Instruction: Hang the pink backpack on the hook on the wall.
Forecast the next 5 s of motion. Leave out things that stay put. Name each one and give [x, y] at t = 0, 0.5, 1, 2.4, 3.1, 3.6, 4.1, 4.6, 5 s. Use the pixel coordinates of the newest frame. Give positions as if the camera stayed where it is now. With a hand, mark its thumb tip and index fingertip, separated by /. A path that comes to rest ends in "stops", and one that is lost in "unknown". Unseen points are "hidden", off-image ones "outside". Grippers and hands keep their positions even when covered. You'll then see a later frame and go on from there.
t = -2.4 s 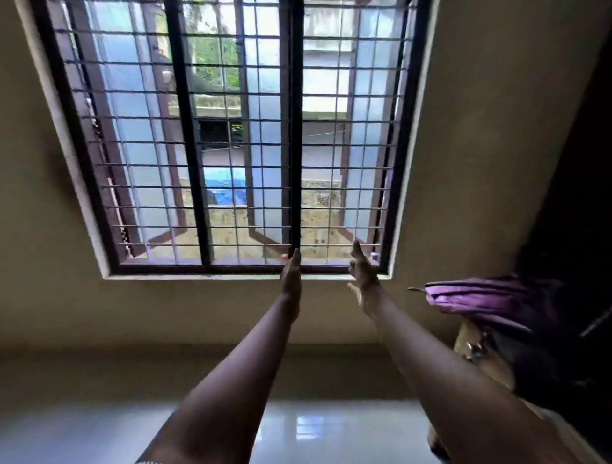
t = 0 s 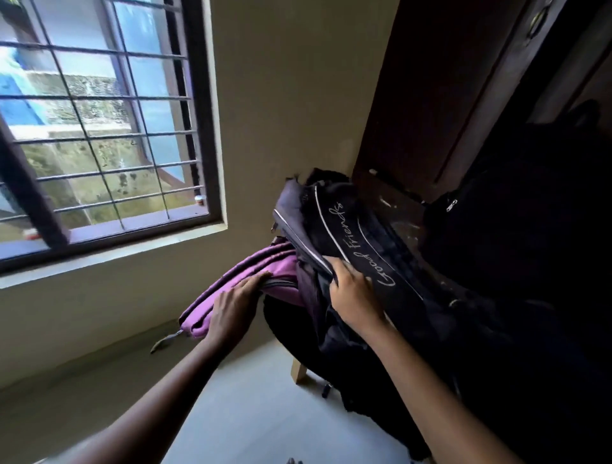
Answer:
black backpack with Good Friends lettering: [368, 258] [207, 344] [38, 418] outside outside stops
right hand: [335, 279]/[323, 253] [137, 345]/[98, 325] outside unknown

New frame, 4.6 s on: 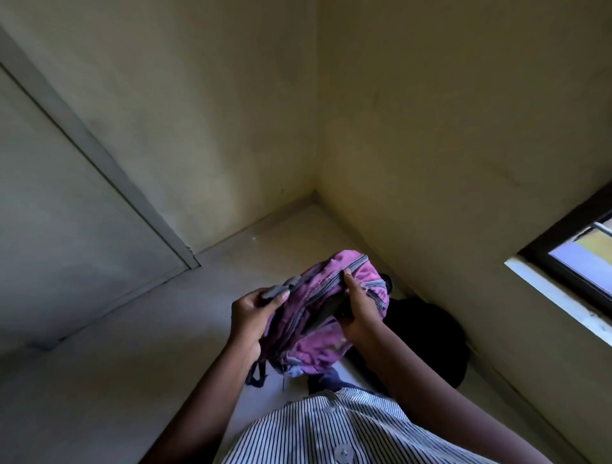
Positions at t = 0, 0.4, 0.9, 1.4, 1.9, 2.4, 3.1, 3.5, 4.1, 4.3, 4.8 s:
pink backpack: [316, 316] [266, 232] [234, 135] outside outside outside outside outside outside outside outside
left hand: [288, 296]/[284, 291] [252, 176]/[249, 185] [219, 38]/[223, 44] outside outside outside unknown
right hand: [337, 272]/[330, 284] [298, 189]/[292, 187] [241, 51]/[238, 48] outside outside outside outside outside outside outside outside

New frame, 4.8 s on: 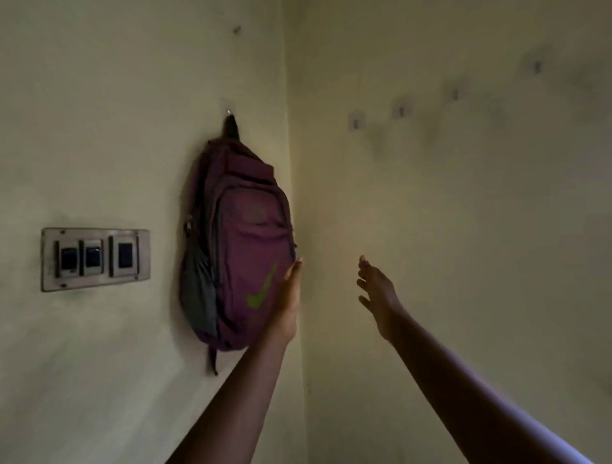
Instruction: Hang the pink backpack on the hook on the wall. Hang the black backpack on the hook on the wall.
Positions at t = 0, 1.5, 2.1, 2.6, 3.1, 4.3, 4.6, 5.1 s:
black backpack with Good Friends lettering: hidden outside outside outside outside [556, 319] [550, 250] [542, 171]
left hand: [302, 260]/[300, 260] outside outside outside outside [548, 222]/[546, 215] [543, 163]/[522, 161] [523, 82]/[507, 92]
right hand: [362, 259]/[356, 264] outside outside outside outside [584, 214]/[593, 222] [566, 159]/[571, 163] [561, 66]/[559, 62]

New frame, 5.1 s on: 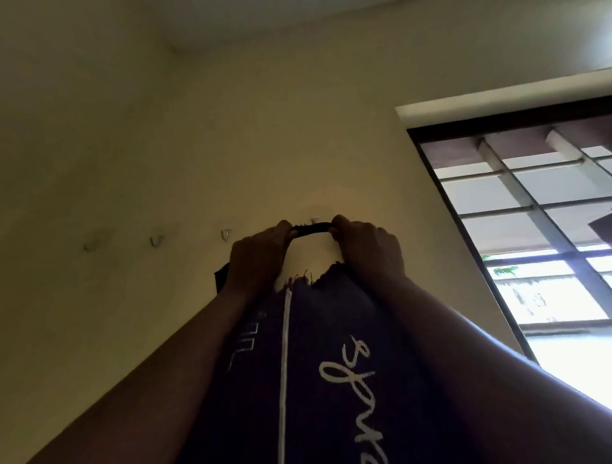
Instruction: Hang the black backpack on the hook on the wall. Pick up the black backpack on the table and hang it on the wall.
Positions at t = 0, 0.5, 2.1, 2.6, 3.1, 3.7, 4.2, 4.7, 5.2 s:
black backpack with Good Friends lettering: [320, 383] [330, 364] hidden hidden hidden hidden hidden hidden hidden
left hand: [294, 232]/[282, 244] [301, 212]/[289, 219] unknown

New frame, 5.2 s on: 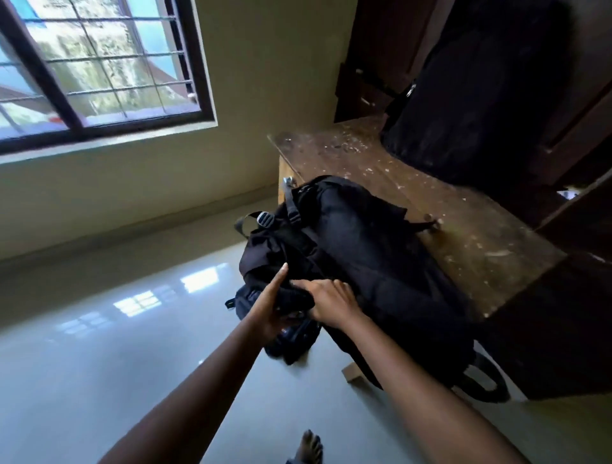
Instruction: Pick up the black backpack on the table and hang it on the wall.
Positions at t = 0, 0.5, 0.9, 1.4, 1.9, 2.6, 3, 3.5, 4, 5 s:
black backpack with RBK logo: [359, 273] outside [138, 400] [200, 341] [221, 339] [121, 324] outside outside outside outside
black backpack with green tag: [292, 340] [292, 340] [292, 340] [292, 340] [290, 307] [191, 303] [31, 329] outside outside outside
left hand: [280, 275]/[297, 287] [67, 447]/[73, 449] [133, 397]/[131, 401] [197, 323]/[189, 336] [229, 316]/[224, 323] [102, 320]/[105, 333] outside outside outside outside
right hand: [294, 312]/[282, 281] outside/[66, 458] [173, 378]/[166, 369] [226, 316]/[230, 312] [252, 326]/[255, 321] [160, 306]/[165, 304] outside outside outside outside

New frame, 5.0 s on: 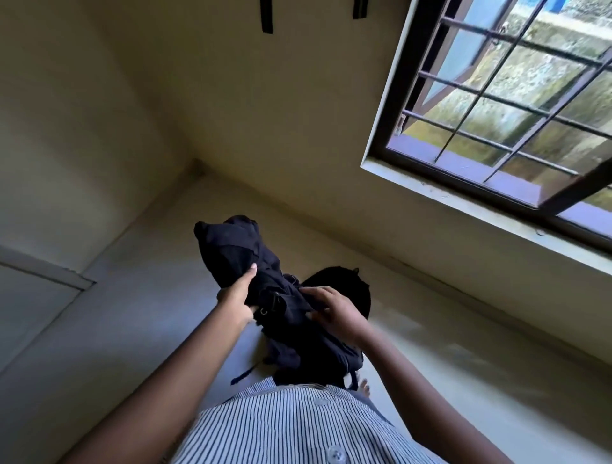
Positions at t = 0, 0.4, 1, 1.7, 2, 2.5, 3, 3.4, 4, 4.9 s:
black backpack with RBK logo: [277, 301] [281, 291] [284, 306] [253, 331] [253, 335] [260, 332] [232, 310] [84, 206] outside outside
left hand: [258, 260]/[246, 276] [257, 242]/[257, 250] [259, 267]/[256, 273] [263, 282]/[244, 276] [251, 284]/[245, 286] [253, 288]/[243, 281] [190, 249]/[197, 233] [52, 97]/[50, 104] outside unknown
right hand: [304, 315]/[300, 289] [287, 282]/[299, 285] [280, 259]/[275, 257] [257, 261]/[267, 274] [263, 270]/[260, 267] [265, 278]/[264, 284] [181, 230]/[183, 237] [60, 98]/[71, 106] outside unknown

